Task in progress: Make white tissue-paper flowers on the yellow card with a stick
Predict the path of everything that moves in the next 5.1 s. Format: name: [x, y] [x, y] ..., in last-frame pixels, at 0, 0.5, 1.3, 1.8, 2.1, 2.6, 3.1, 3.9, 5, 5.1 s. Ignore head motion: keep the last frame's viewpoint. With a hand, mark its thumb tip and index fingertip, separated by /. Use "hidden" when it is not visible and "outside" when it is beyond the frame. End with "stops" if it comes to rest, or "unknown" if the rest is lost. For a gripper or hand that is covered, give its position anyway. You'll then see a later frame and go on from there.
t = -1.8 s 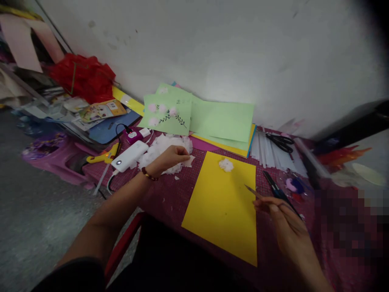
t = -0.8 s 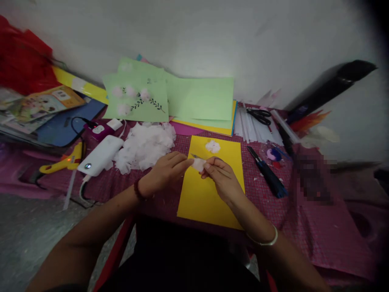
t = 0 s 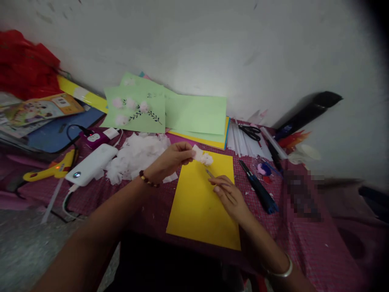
thin wooden stick: [216, 182] [219, 171] [221, 170] [217, 176] [212, 175] [218, 177] [219, 179] [220, 180] [221, 171] [220, 169]
white tissue square: [198, 153] [199, 156] [204, 160] [204, 159] [204, 159] [204, 159] hidden hidden hidden hidden
white tissue square: hidden hidden hidden hidden hidden hidden [168, 179] [168, 178] [198, 157] [197, 156]
left hand: [197, 153]/[192, 155] [198, 155]/[197, 155] [202, 161]/[201, 162] [197, 156]/[199, 152] [195, 156]/[199, 153] [197, 155]/[199, 152] [171, 170]/[171, 170] [162, 178]/[162, 179] [196, 159]/[199, 144] [196, 161]/[201, 145]
right hand: [215, 186]/[208, 183] [218, 171]/[212, 172] [223, 173]/[217, 174] [216, 176]/[210, 175] [210, 181]/[206, 178] [218, 183]/[211, 180] [218, 181]/[213, 181] [218, 181]/[213, 182] [217, 171]/[212, 168] [219, 169]/[214, 167]

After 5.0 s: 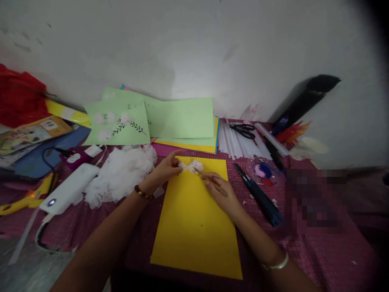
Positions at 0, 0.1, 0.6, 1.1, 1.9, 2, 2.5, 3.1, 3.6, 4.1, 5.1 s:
white tissue square: [184, 166] [183, 166] [201, 182] [180, 162] [182, 171] [182, 171] [198, 168] [197, 169] [194, 168] hidden hidden
white tissue square: [159, 192] [159, 192] [159, 192] [159, 192] [159, 192] [159, 192] [159, 192] [159, 192] [159, 192] [159, 192] [174, 173]
left hand: [182, 170]/[185, 152] [182, 171]/[187, 152] [202, 189]/[207, 168] [180, 161]/[176, 163] [181, 169]/[181, 169] [182, 170]/[183, 170] [193, 171]/[195, 171] [193, 168]/[195, 166] [186, 160]/[185, 162] [179, 149]/[179, 150] [172, 176]/[174, 174]
right hand: [206, 181]/[201, 178] [207, 179]/[203, 177] [204, 184]/[208, 185] [225, 176]/[214, 181] [212, 180]/[207, 183] [213, 179]/[207, 183] [220, 177]/[213, 183] [215, 180]/[209, 186] [204, 189]/[201, 190] [215, 189]/[208, 191] [205, 183]/[200, 184]

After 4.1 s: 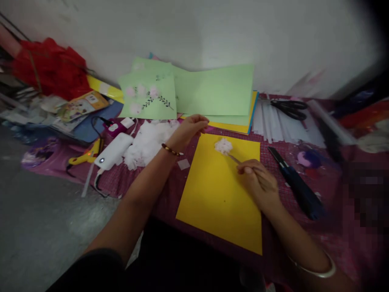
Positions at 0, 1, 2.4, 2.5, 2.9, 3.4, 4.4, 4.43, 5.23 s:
thin wooden stick: [246, 167] [239, 164] [232, 163] [231, 162] [232, 165] [238, 168] stops
white tissue square: [184, 164] [201, 149] [220, 145] [222, 146] [222, 146] hidden hidden hidden hidden
left hand: [207, 125]/[207, 126] [199, 152]/[201, 150] [217, 143]/[217, 141] [216, 141]/[216, 140] [216, 142]/[217, 140] [175, 147]/[176, 149] [139, 167]/[141, 168] [139, 167]/[140, 168] [163, 145]/[161, 147]
right hand: [246, 169]/[237, 170] [234, 162]/[228, 163] [230, 166]/[224, 165] [226, 169]/[221, 166] [231, 171]/[224, 168] [238, 167]/[232, 173] stops

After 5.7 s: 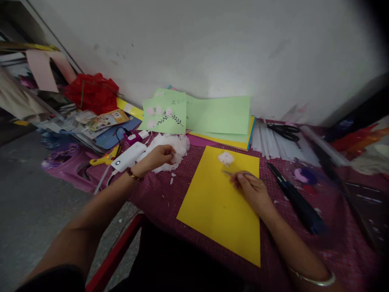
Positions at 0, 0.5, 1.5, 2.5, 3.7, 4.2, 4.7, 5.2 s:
thin wooden stick: [239, 176] [246, 175] [254, 171] [246, 169] [233, 174] [250, 179] stops
white tissue square: hidden hidden [153, 162] [223, 164] [227, 159] [227, 159] hidden hidden
right hand: [239, 174]/[234, 183] [242, 173]/[237, 172] [254, 167]/[245, 168] [246, 166]/[239, 167] [229, 177]/[225, 173] [247, 173]/[239, 177] [245, 175]/[238, 179] [244, 173]/[237, 177]

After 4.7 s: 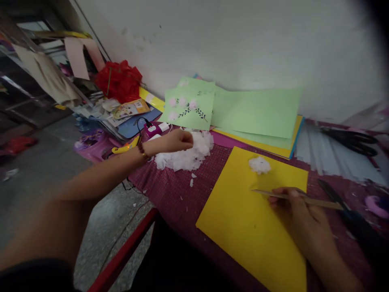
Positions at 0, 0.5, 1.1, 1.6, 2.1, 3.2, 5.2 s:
thin wooden stick: [297, 199] [295, 198] [309, 194] [299, 187] [307, 186] [296, 182] [295, 199]
white tissue square: hidden [174, 165] [251, 158] [254, 164] [245, 156] [256, 174] hidden
left hand: [190, 148]/[190, 151] [176, 168]/[173, 166] [245, 167]/[253, 157] [255, 161]/[245, 166] [251, 162]/[248, 158] [256, 172]/[254, 174] [215, 123]/[213, 125]
right hand: [288, 192]/[276, 195] [288, 190]/[274, 192] [306, 187]/[292, 188] [298, 177]/[287, 181] [304, 178]/[291, 178] [289, 179]/[276, 180] [284, 192]/[272, 199]

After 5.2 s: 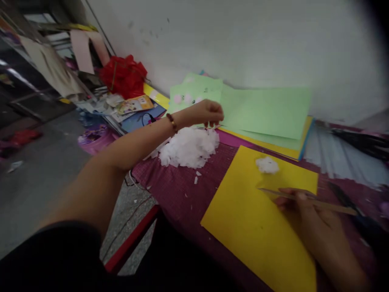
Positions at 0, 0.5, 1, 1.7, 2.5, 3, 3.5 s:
thin wooden stick: [307, 201] [309, 200] [311, 199] [316, 185] [321, 191] [292, 185] [273, 183]
white tissue square: hidden [173, 159] [199, 151] [267, 158] [268, 170] [267, 166] [267, 166]
left hand: [223, 120]/[221, 122] [168, 165]/[177, 161] [202, 151]/[197, 153] [267, 156]/[262, 156] [261, 169]/[259, 169] [265, 156]/[259, 160] [260, 159]/[258, 161]

